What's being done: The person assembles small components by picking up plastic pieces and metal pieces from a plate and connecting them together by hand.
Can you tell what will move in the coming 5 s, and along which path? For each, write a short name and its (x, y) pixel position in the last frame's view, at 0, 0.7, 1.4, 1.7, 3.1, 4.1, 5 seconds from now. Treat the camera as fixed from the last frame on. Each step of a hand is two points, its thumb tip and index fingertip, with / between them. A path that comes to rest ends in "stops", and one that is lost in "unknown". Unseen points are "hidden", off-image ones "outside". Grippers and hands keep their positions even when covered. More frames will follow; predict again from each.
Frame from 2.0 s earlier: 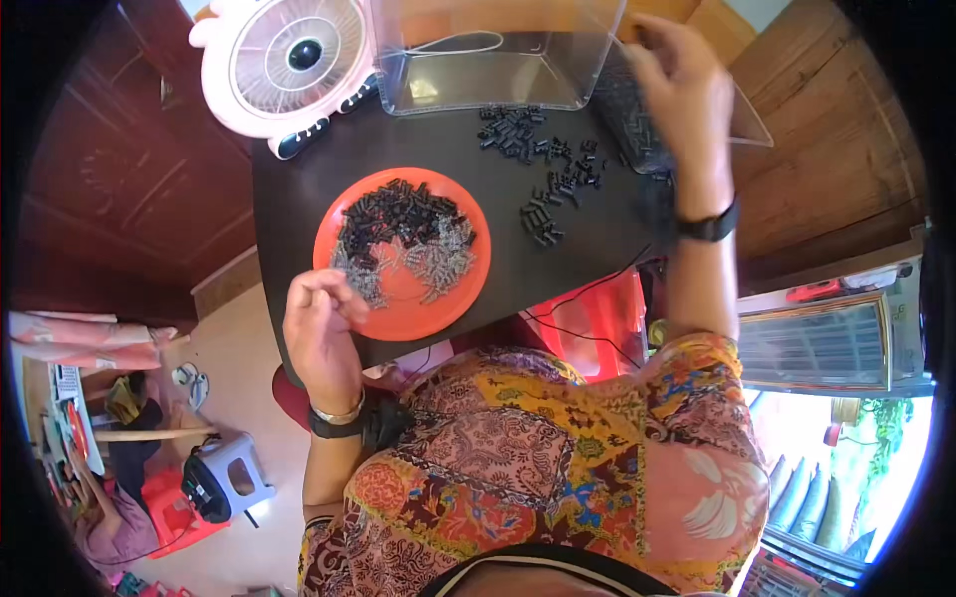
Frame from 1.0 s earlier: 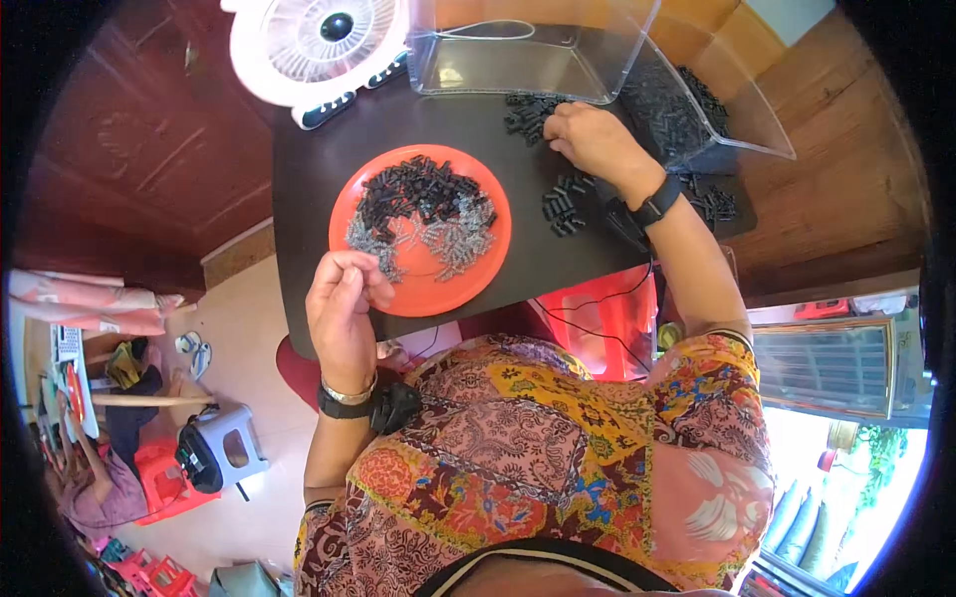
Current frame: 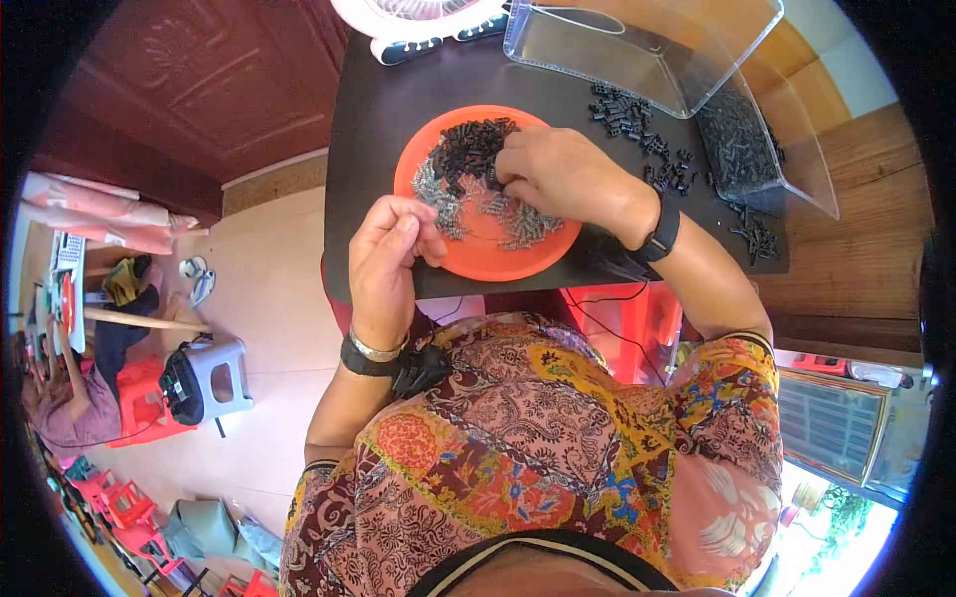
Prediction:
black plastic housing: hidden hidden hidden hidden (435, 207) (451, 190) (418, 199)
left hand: (405, 215)/(427, 216) (408, 212)/(431, 213) (402, 213)/(421, 215) (402, 213)/(420, 216) (419, 212)/(428, 212) (429, 181)/(458, 181) (401, 199)/(422, 207)
right hand: (517, 185)/(512, 177) (524, 174)/(525, 165) (646, 132)/(648, 124) (632, 137)/(633, 127) (448, 207)/(438, 203) (461, 202)/(447, 178) (512, 213)/(506, 204)

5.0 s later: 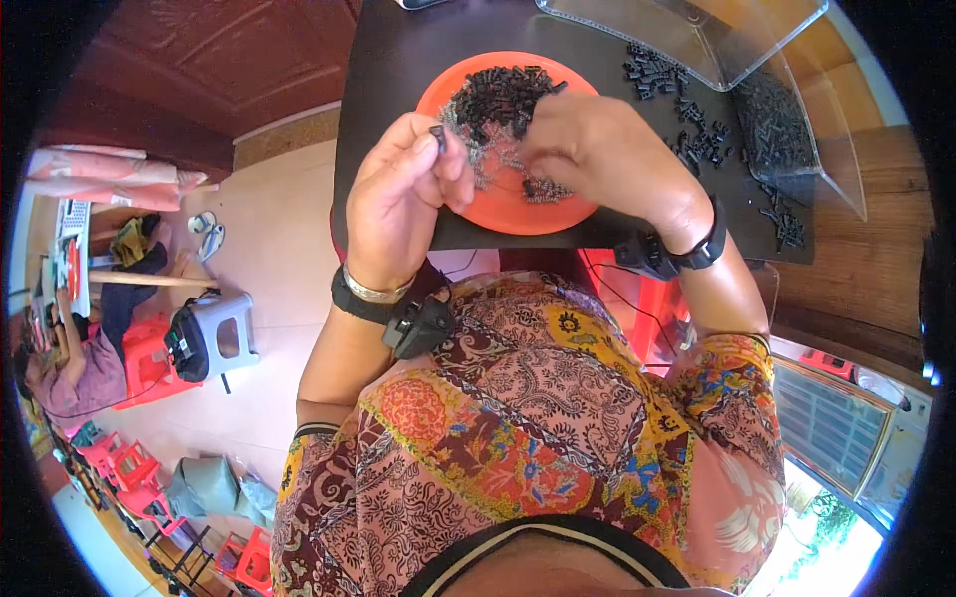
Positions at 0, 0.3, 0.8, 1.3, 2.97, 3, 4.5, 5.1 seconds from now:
black plastic housing: (439, 139) (438, 146) (459, 149) (504, 159) (525, 169) (525, 169) (507, 148) (479, 125)
left hand: (421, 138)/(443, 148) (422, 142)/(444, 155) (451, 150)/(466, 165) (501, 168)/(495, 158) (519, 178)/(518, 167) (519, 179)/(517, 167) (503, 150)/(507, 160) (465, 125)/(477, 136)
right hand: (541, 163)/(534, 154) (523, 167)/(523, 156) (528, 134)/(528, 135) (529, 127)/(528, 126) (525, 142)/(527, 146) (524, 144)/(525, 148) (542, 129)/(540, 127) (526, 164)/(494, 120)

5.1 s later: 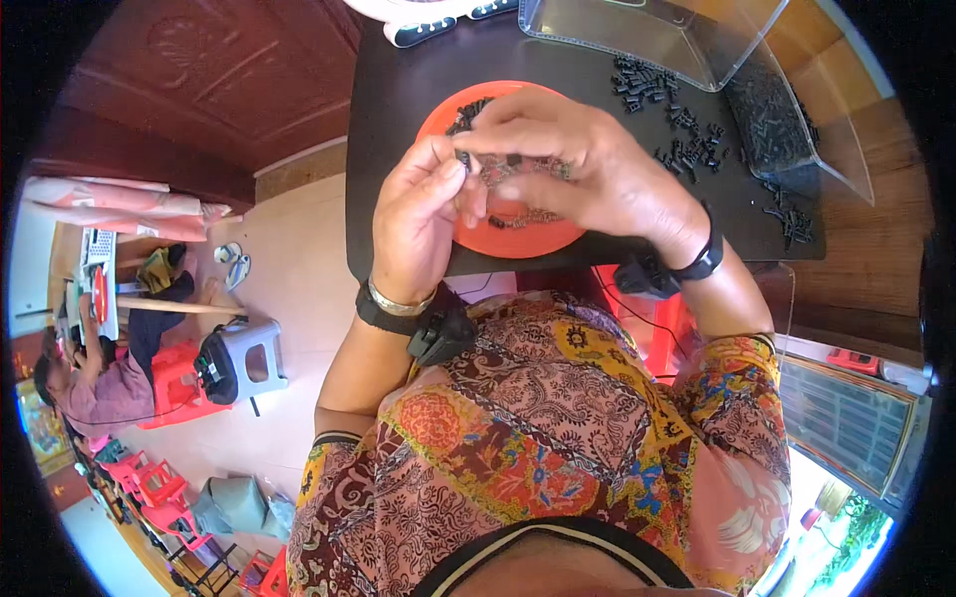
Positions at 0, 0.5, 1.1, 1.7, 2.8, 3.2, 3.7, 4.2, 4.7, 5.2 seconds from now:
black plastic housing: (463, 160) (418, 181) (499, 166) (510, 160) (501, 168) (509, 179) hidden hidden hidden hidden
black plastic housing: hidden hidden hidden hidden hidden hidden hidden hidden (550, 138) (426, 180)
small black plastic insert: (496, 222) (504, 187) (516, 134) (514, 145) hidden hidden hidden hidden hidden hidden
left hand: (450, 161)/(464, 169) (404, 188)/(422, 187) (489, 170)/(502, 178) (500, 157)/(504, 178) (478, 176)/(494, 179) (481, 183)/(506, 177) (404, 173)/(430, 177) (416, 182)/(442, 185) (485, 178)/(509, 184) (414, 183)/(440, 196)
right hand: (509, 191)/(475, 153) (507, 222)/(503, 213) (527, 129)/(517, 119) (518, 140)/(508, 135) (511, 188)/(502, 151) (518, 192)/(516, 156) (759, 58)/(758, 43) (636, 112)/(632, 105) (563, 135)/(553, 131) (491, 162)/(485, 151)

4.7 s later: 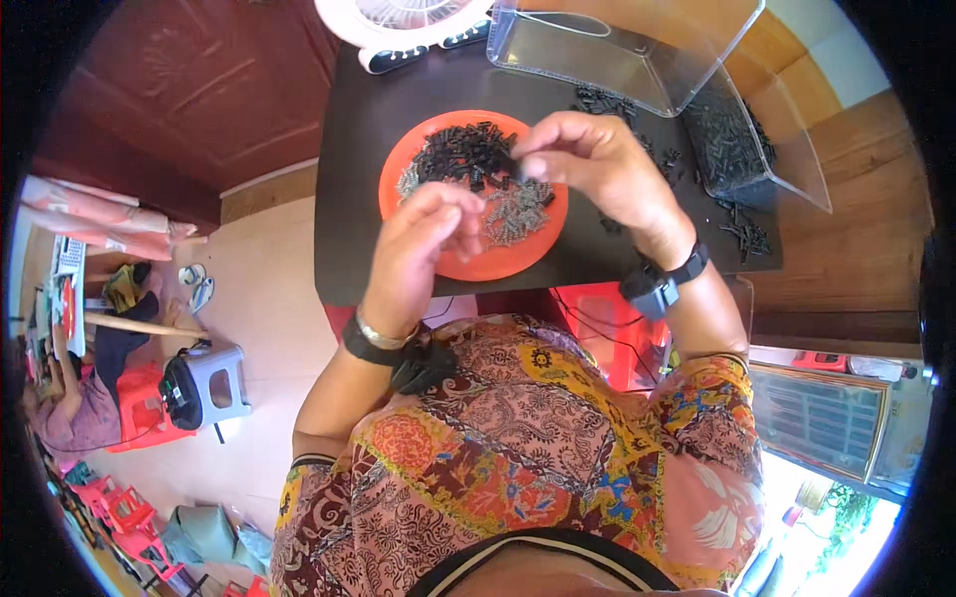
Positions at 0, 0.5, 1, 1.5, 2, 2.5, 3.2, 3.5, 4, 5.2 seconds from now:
black plastic housing: (515, 167) (396, 206) (381, 221) (406, 223) (428, 212) (400, 197) (432, 207) (443, 212) (443, 212) (399, 209)
left hand: (452, 206)/(474, 212) (383, 209)/(409, 222) (366, 221)/(393, 236) (394, 226)/(419, 237) (417, 215)/(438, 230) (388, 199)/(413, 209) (420, 206)/(444, 222) (430, 211)/(455, 228) (425, 210)/(460, 200) (383, 208)/(407, 219)
right hand: (527, 164)/(518, 160) (458, 190)/(453, 179) (491, 215)/(483, 205) (469, 221)/(466, 220) (479, 194)/(481, 193) (480, 201)/(477, 194) (460, 171)/(450, 170) (446, 185)/(442, 192) (452, 229)/(448, 204) (485, 161)/(476, 155)

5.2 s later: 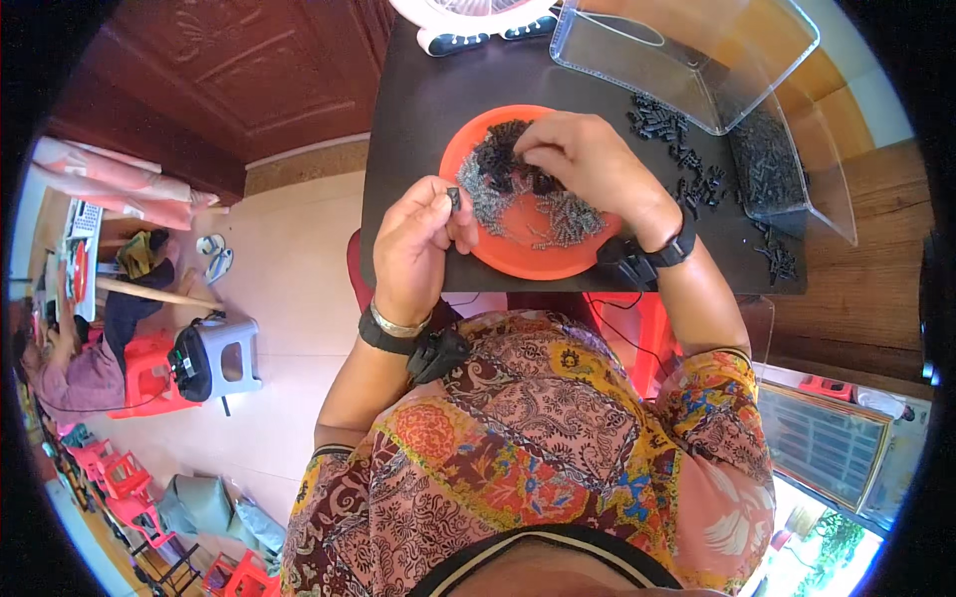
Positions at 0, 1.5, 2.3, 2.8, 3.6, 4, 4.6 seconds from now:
black plastic housing: (454, 199) (489, 203) (500, 189) (521, 191) hidden hidden hidden
left hand: (438, 196)/(460, 209) (476, 198)/(491, 215) (481, 189)/(490, 201) (492, 195)/(508, 200) (448, 198)/(468, 204) (466, 196)/(486, 206) (512, 193)/(533, 195)
right hand: (537, 158)/(527, 151) (509, 185)/(499, 179) (512, 207)/(514, 182) (541, 208)/(546, 169) (639, 133)/(636, 125) (647, 136)/(644, 127) (563, 185)/(550, 167)

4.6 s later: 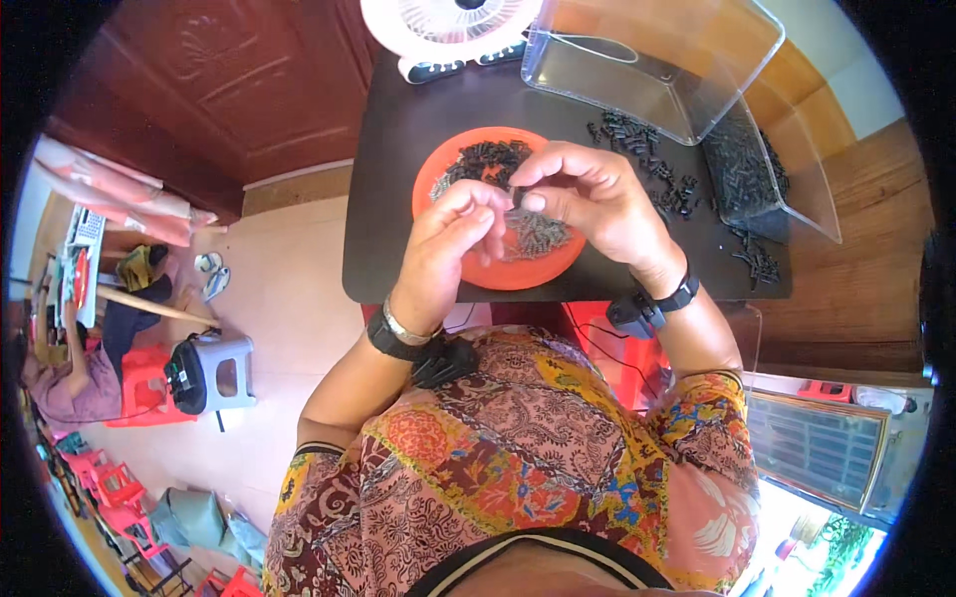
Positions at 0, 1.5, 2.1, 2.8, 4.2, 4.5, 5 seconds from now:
black plastic housing: (518, 197) (430, 219) (436, 222) (467, 224) (429, 226) (437, 228) (442, 231)
left hand: (484, 207)/(505, 210) (420, 220)/(435, 234) (424, 221)/(441, 232) (459, 223)/(471, 236) (416, 224)/(436, 236) (425, 228)/(445, 240) (434, 230)/(446, 244)
right hand: (532, 199)/(519, 182) (506, 207)/(503, 203) (508, 209)/(501, 203) (471, 206)/(462, 210) (518, 191)/(517, 182) (517, 194)/(514, 189) (518, 193)/(511, 187)

